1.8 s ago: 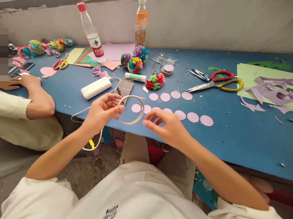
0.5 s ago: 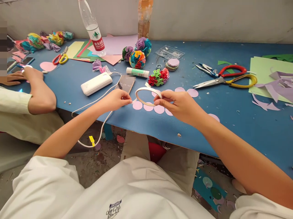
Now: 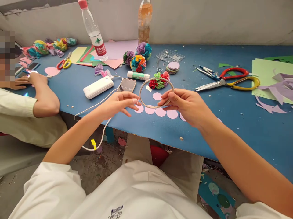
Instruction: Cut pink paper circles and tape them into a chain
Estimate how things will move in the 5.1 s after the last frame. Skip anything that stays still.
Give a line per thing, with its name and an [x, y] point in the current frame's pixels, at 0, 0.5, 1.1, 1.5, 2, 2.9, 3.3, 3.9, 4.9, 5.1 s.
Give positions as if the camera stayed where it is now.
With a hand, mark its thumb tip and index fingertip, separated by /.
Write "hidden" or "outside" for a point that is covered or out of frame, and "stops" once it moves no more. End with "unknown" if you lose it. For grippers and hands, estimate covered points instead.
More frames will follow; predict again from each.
white tape roll: [157, 93] [157, 98] [147, 104] [149, 104] [150, 104] [156, 106] [153, 106] [156, 108] [169, 108] [171, 108]
left hand: [140, 100]/[139, 101] [137, 106]/[136, 105] [129, 105]/[132, 108] [128, 105]/[132, 108] [129, 105]/[131, 107] [133, 114]/[139, 109] [140, 117]/[143, 112] [140, 118]/[146, 111] [141, 117]/[150, 110] [141, 117]/[150, 111]
right hand: [165, 92]/[161, 100] [163, 98]/[160, 102] [151, 104]/[158, 109] [152, 102]/[155, 104] [153, 102]/[155, 101] [154, 104]/[158, 105] [155, 101]/[157, 106] [159, 105]/[159, 108] [182, 104]/[166, 100] [185, 106]/[167, 102]

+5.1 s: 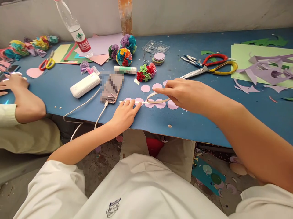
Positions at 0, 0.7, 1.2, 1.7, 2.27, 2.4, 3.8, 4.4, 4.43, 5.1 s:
white tape roll: [158, 97] [161, 99] [162, 98] [162, 99] [163, 99] [163, 99] [163, 97] [162, 98] [162, 99] [167, 100]
left hand: [132, 109]/[140, 103] [151, 119]/[153, 109] [166, 124]/[162, 110] [170, 128]/[163, 109] [170, 128]/[164, 110] [170, 127]/[164, 110] [167, 124]/[164, 111] [190, 132]/[179, 111] [190, 132]/[179, 111] unknown
right hand: [170, 93]/[154, 91] [169, 95]/[156, 94] [171, 94]/[157, 93] [168, 94]/[157, 94] [166, 96]/[158, 96] [164, 96]/[159, 97] [172, 91]/[163, 91] [170, 93]/[160, 93] [171, 93]/[161, 93] [185, 94]/[168, 96]

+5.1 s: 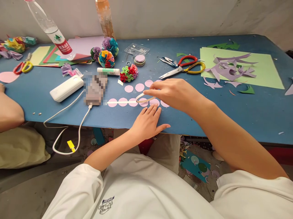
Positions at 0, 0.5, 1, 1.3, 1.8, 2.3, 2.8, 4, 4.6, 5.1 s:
white tape roll: [147, 97] [150, 97] [152, 97] [152, 97] [156, 98] [161, 98] [161, 98] [168, 99] [169, 98] [179, 96]
right hand: [161, 91]/[147, 94] [167, 90]/[152, 93] [167, 90]/[153, 93] [167, 90]/[153, 94] [169, 90]/[156, 95] [169, 91]/[159, 97] [167, 92]/[159, 97] [168, 93]/[167, 101] [167, 96]/[154, 98] [179, 99]/[171, 88]

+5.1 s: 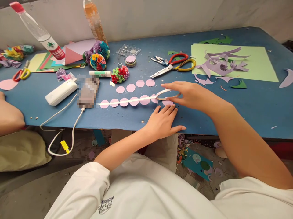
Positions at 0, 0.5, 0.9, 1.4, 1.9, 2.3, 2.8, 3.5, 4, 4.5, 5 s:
white tape roll: [167, 94] [167, 94] [163, 89] [160, 93] [160, 94] [160, 94] [162, 94] [176, 93] [175, 94] [180, 96] [186, 100]
right hand: [167, 97]/[160, 86] [176, 97]/[171, 86] [173, 86]/[168, 80] [172, 89]/[163, 88] [172, 89]/[163, 89] [172, 89]/[163, 89] [182, 86]/[165, 90] [193, 83]/[175, 90] [184, 90]/[169, 94] [180, 93]/[169, 84] [191, 97]/[187, 90]

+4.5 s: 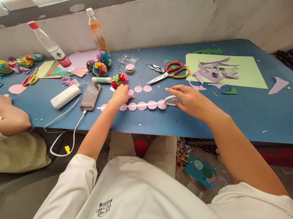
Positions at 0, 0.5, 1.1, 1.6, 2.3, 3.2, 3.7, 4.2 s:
white tape roll: [174, 101] [180, 104] [176, 100] [171, 100] [169, 97] [170, 100] stops
pink paper circle: hidden [122, 92] [179, 126] [180, 116] [179, 114] [173, 106] stops
left hand: [133, 97]/[129, 90] [129, 94]/[127, 88] [179, 122]/[181, 121] [170, 94]/[168, 88] [199, 141]/[186, 120] [192, 127]/[178, 112] [192, 127]/[178, 113] [192, 126]/[177, 116]
right hand: [173, 98]/[163, 90] [184, 102]/[180, 96] [180, 97]/[178, 91] [176, 93]/[174, 90] [170, 90]/[169, 89] [179, 94]/[172, 93] [188, 97]/[169, 90] [188, 96]/[174, 93]

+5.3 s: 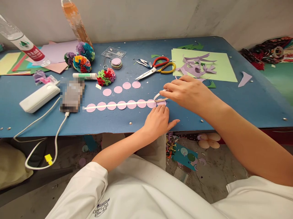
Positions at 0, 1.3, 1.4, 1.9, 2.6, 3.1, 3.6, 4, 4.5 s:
white tape roll: [163, 97] [167, 98] [169, 98] [175, 97] [171, 93] [169, 93] [171, 94] stops
pink paper circle: [107, 92] [107, 92] hidden hidden hidden [175, 105] [172, 102] stops
left hand: [180, 119]/[166, 111] [132, 98]/[132, 93] [116, 95]/[116, 92] [106, 95]/[108, 92] [163, 115]/[165, 119] [193, 121]/[177, 103] [195, 120]/[178, 105] stops
right hand: [172, 88]/[166, 95] [174, 93]/[162, 98] [175, 94]/[161, 98] [182, 97]/[180, 85] [179, 93]/[176, 86] [177, 90]/[173, 86] [180, 91]/[177, 87] [180, 90]/[176, 88] [185, 89]/[174, 90]

